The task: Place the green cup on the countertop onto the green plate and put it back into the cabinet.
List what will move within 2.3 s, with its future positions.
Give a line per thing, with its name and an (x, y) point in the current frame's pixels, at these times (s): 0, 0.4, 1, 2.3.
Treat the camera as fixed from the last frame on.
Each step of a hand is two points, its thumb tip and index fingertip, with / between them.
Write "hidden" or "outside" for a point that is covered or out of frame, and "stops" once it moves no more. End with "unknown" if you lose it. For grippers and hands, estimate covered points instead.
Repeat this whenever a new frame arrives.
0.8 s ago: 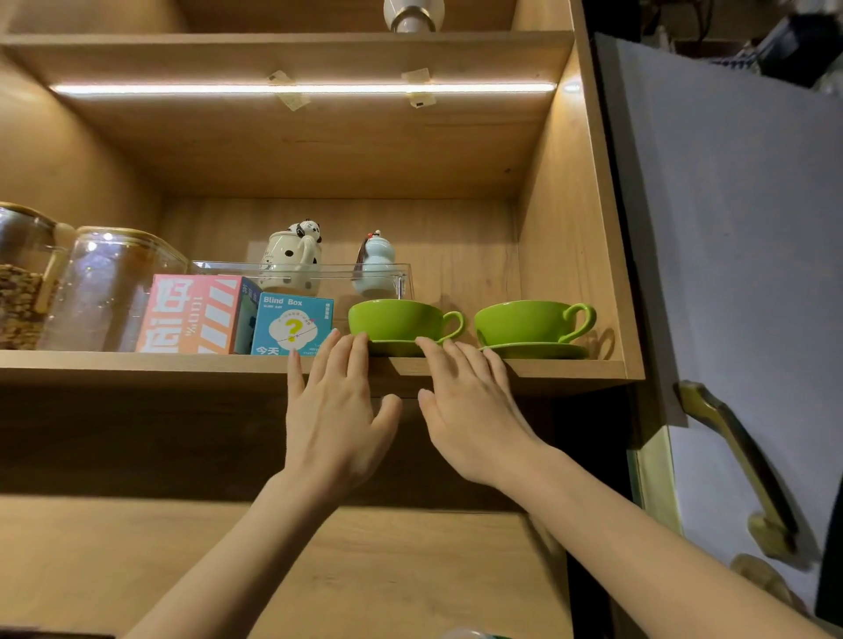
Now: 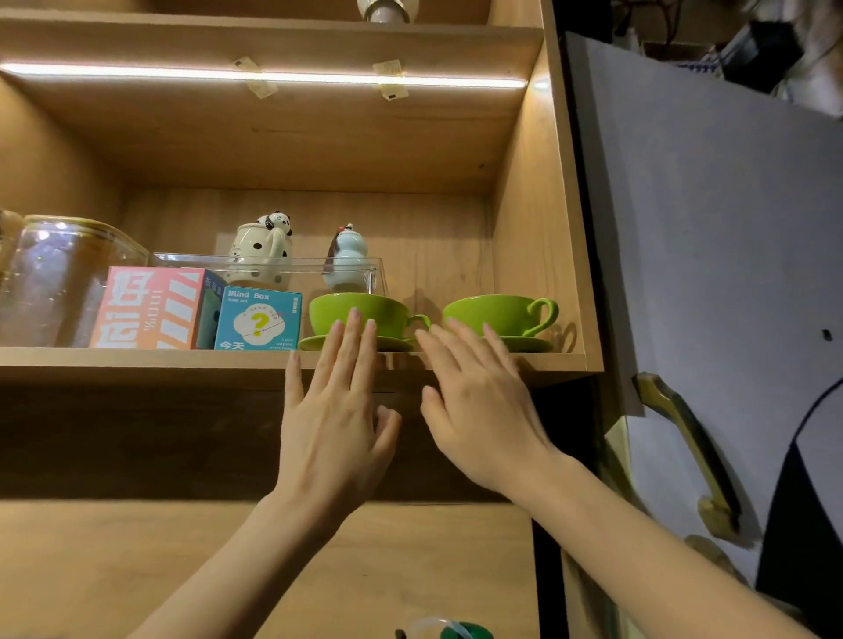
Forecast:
left hand: (396, 399)/(371, 314) (492, 377)/(468, 306) (504, 378)/(490, 314) (489, 416)/(480, 316)
right hand: (421, 383)/(418, 327) (492, 412)/(493, 345) (515, 388)/(517, 321) (519, 395)/(525, 324)

